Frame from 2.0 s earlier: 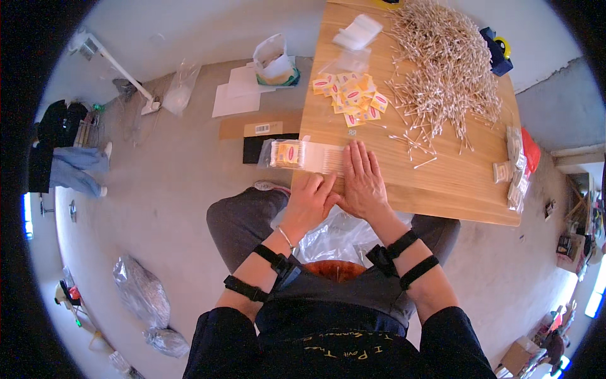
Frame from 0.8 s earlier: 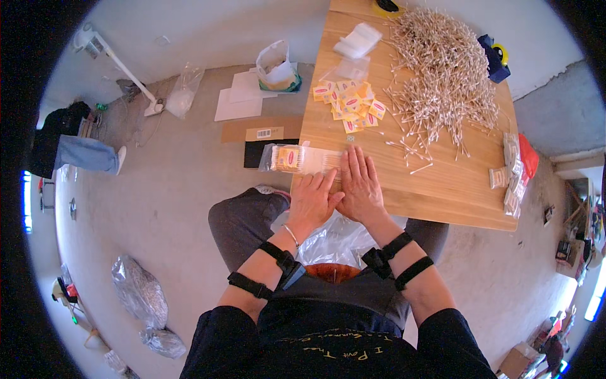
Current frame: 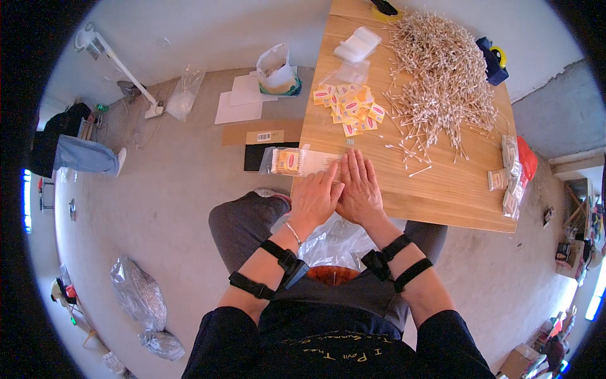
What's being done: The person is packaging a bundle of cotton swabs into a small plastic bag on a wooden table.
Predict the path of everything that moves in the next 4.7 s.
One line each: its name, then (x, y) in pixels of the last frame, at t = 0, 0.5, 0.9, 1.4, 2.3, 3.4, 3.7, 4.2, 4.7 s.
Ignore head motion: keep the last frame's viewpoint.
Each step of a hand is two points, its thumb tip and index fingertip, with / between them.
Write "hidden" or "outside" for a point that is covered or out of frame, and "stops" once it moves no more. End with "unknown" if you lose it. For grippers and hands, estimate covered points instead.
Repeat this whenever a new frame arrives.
bundle of cotton swabs: (336, 166) (339, 167) (336, 169) (336, 169) (336, 170) (328, 168) (327, 169) stops
left hand: (342, 185)/(334, 164) (339, 183)/(335, 157) (333, 181)/(331, 159) (356, 138)/(359, 130) (328, 164)/(327, 148) (310, 155)/(321, 143) (315, 159)/(324, 144) (318, 160)/(324, 141) (314, 157)/(316, 140)
right hand: (335, 188)/(346, 157) (334, 189)/(346, 156) (331, 188)/(345, 157) (317, 201)/(344, 161) (321, 197)/(346, 159) (319, 182)/(341, 157) (320, 189)/(338, 159) (318, 193)/(334, 161) (317, 189)/(333, 157)

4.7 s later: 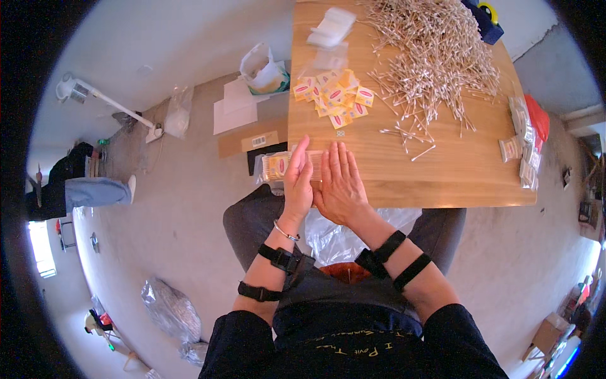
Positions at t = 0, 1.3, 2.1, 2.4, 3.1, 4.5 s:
bundle of cotton swabs: (317, 166) (317, 166) (317, 167) (308, 165) (293, 166) hidden
left hand: (305, 158)/(305, 138) (304, 157)/(310, 140) (296, 163)/(299, 142) (267, 160)/(260, 144) (269, 158)/(271, 143) (314, 169)/(307, 148)
right hand: (315, 188)/(327, 152) (316, 187)/(328, 155) (313, 187)/(326, 154) (307, 188)/(322, 152) (295, 188)/(307, 151) (392, 143)/(413, 124)

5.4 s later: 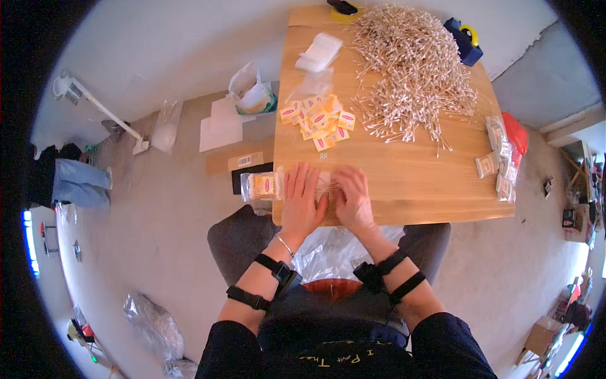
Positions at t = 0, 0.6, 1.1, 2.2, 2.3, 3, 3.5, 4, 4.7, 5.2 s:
left hand: (322, 196)/(316, 169) (318, 196)/(311, 170) (305, 192)/(303, 166) (318, 191)/(308, 168) (317, 190)/(308, 168) (298, 188)/(295, 164) (296, 183)/(293, 163) (303, 180)/(300, 161) (301, 181)/(304, 161) (305, 183)/(309, 166)
right hand: (340, 192)/(335, 176) (328, 196)/(336, 169) (315, 211)/(323, 181) (363, 191)/(369, 192) (364, 191)/(370, 191) (333, 180)/(333, 169) (314, 207)/(325, 172) (352, 180)/(355, 157) (331, 187)/(324, 171) (386, 144)/(386, 126)

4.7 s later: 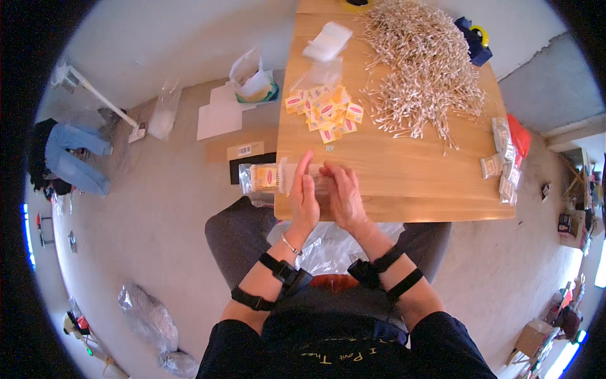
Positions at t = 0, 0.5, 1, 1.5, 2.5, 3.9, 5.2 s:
right hand: (334, 181)/(328, 164) (392, 140)/(393, 121) (354, 167)/(350, 148) (357, 167)/(355, 160) (357, 156)/(356, 151) (378, 176)/(373, 176) (340, 163)/(340, 158)

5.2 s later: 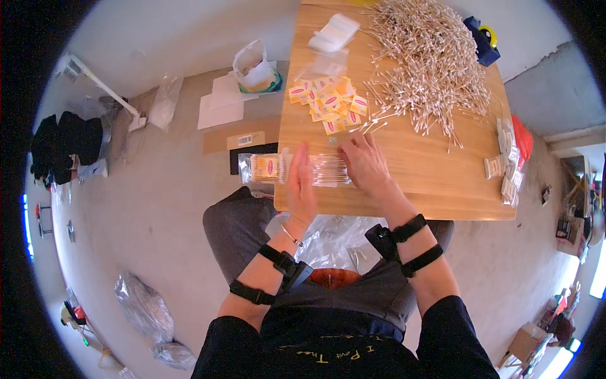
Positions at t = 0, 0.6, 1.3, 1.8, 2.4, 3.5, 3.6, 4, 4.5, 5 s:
right hand: (343, 155)/(343, 150) (355, 159)/(354, 145) (331, 190)/(326, 169) (336, 164)/(334, 160) (343, 158)/(343, 154) (343, 228)/(342, 221) (341, 205)/(338, 193) (334, 172)/(328, 157) (341, 171)/(349, 146) (327, 190)/(339, 152)

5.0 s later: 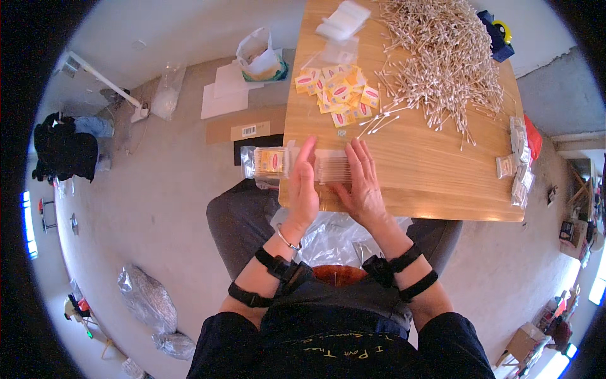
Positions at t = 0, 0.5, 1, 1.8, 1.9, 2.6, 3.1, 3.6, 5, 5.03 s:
left hand: (303, 162)/(311, 138) (310, 160)/(316, 137) (301, 158)/(310, 138) (306, 158)/(310, 137) (308, 159)/(312, 137) (308, 159)/(316, 137) (308, 158)/(317, 136) (305, 155)/(316, 136) (338, 202)/(330, 174) (338, 202)/(330, 174)
right hand: (335, 185)/(349, 146) (352, 162)/(351, 140) (380, 143)/(379, 127) (351, 151)/(349, 145) (367, 152)/(364, 141) (338, 158)/(333, 146) (362, 156)/(359, 134) (319, 199)/(341, 156) (331, 196)/(340, 153) (331, 195)/(341, 153)

